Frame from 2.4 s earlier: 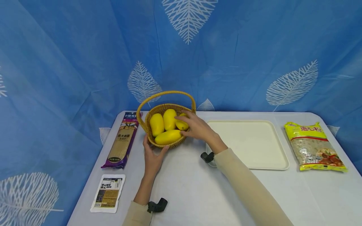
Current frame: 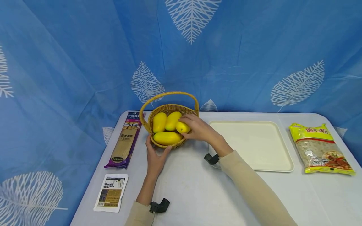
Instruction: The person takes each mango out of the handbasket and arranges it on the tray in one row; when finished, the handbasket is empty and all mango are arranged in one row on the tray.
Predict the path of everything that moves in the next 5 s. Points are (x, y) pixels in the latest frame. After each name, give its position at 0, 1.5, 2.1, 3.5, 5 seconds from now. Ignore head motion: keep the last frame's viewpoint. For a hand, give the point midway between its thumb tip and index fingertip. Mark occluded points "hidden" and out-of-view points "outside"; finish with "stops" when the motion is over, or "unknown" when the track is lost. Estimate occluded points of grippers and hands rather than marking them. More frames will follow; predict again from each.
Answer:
yellow mango: (183, 126) (219, 135) (220, 137) (217, 137) (217, 137)
right hand: (181, 128) (220, 141) (220, 145) (219, 144) (168, 139)

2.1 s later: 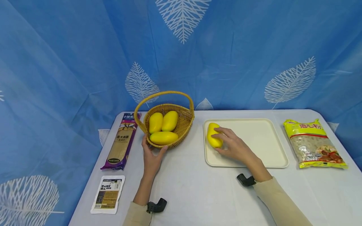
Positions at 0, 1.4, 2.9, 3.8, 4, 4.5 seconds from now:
yellow mango: (163, 138) (163, 138) (163, 138) (165, 129) stops
right hand: (215, 144) (215, 143) (163, 139) (165, 130) stops

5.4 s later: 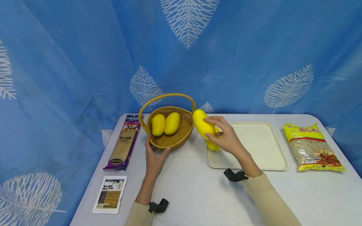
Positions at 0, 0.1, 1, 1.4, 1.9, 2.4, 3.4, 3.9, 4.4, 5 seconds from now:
yellow mango: (204, 124) (211, 124) (230, 136) stops
right hand: (206, 127) (214, 128) (233, 135) (234, 137) (235, 138) (235, 139) (213, 132) (194, 137) (176, 130) (168, 124)

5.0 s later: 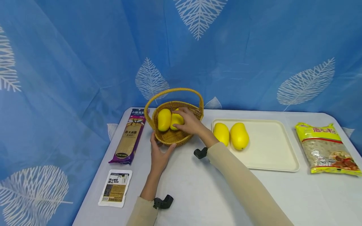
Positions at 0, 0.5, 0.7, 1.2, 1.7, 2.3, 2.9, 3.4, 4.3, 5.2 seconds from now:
yellow mango: (178, 119) (178, 122) (178, 122) (178, 122) (179, 122) (178, 119) (184, 118) (195, 117) (240, 124) (261, 132)

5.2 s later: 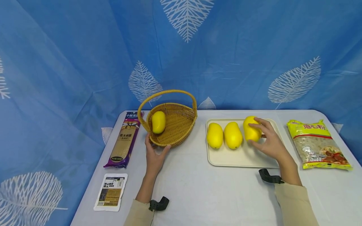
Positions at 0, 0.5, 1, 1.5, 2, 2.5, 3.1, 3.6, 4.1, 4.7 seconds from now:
right hand: (251, 134) (249, 137) (248, 138) (250, 135) (234, 130) (198, 124) (176, 127) (166, 125) (157, 126) (157, 133)

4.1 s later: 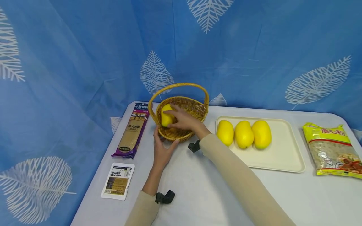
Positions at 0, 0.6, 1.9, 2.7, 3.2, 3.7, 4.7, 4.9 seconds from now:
yellow mango: (168, 116) (168, 121) (185, 120) (206, 128) (232, 127) (266, 126) (284, 136) (282, 136)
right hand: (166, 119) (166, 127) (183, 127) (204, 137) (230, 137) (264, 134) (281, 140) (280, 140)

